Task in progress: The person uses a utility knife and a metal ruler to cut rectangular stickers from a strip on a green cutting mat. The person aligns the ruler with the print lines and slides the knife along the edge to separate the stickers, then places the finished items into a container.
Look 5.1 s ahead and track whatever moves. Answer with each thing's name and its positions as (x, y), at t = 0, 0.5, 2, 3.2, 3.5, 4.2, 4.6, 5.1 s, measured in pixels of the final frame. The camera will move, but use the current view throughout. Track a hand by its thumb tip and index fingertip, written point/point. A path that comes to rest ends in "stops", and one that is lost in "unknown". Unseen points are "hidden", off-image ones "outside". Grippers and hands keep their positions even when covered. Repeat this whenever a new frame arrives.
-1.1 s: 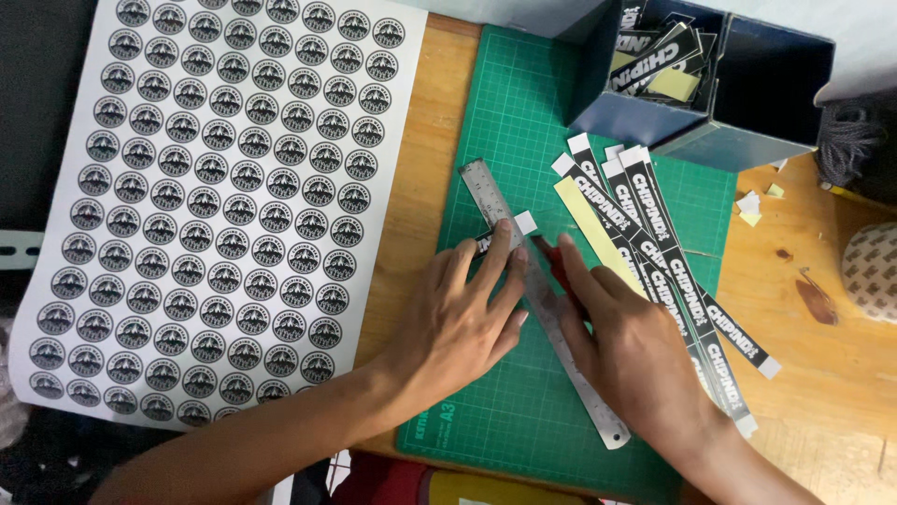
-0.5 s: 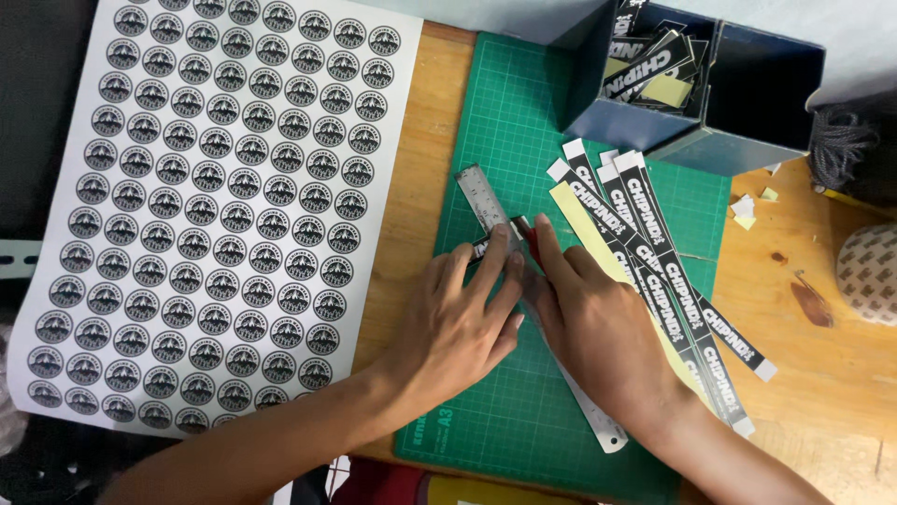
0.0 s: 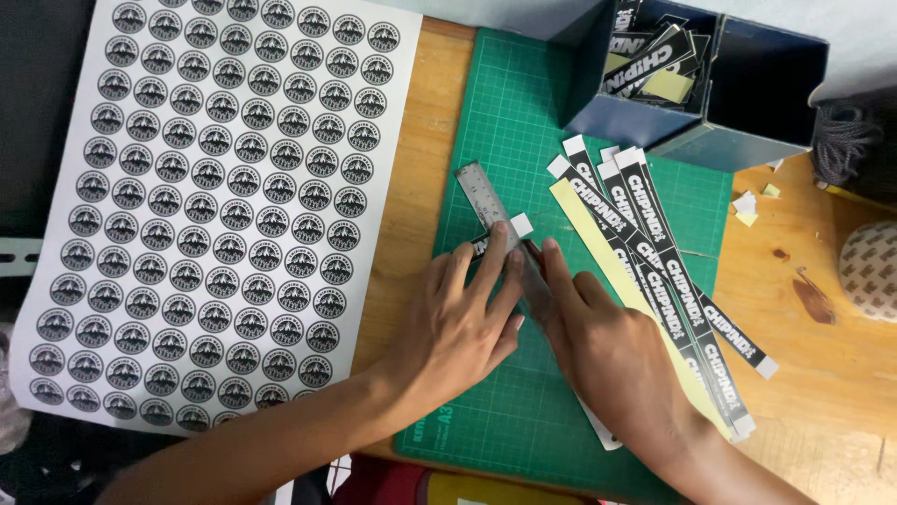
red utility knife: (541, 271) (561, 321) (569, 332) stops
small white sticker offcut: (521, 224) (521, 224) (521, 224) (521, 223) (519, 224) (523, 219) (540, 205) (718, 200)
left hand: (520, 313)/(515, 257) (520, 308)/(512, 267) (517, 308)/(516, 262) (518, 310)/(518, 264) (518, 309)/(515, 266) (518, 310)/(519, 263) (517, 310)/(518, 264) (534, 328)/(547, 258)
right hand: (538, 307)/(547, 247) (550, 331)/(544, 284) (537, 236)/(532, 210) (534, 242)/(524, 239) (539, 232)/(525, 228) (526, 219)/(529, 207) (545, 206)/(543, 195) (725, 208)/(724, 193)

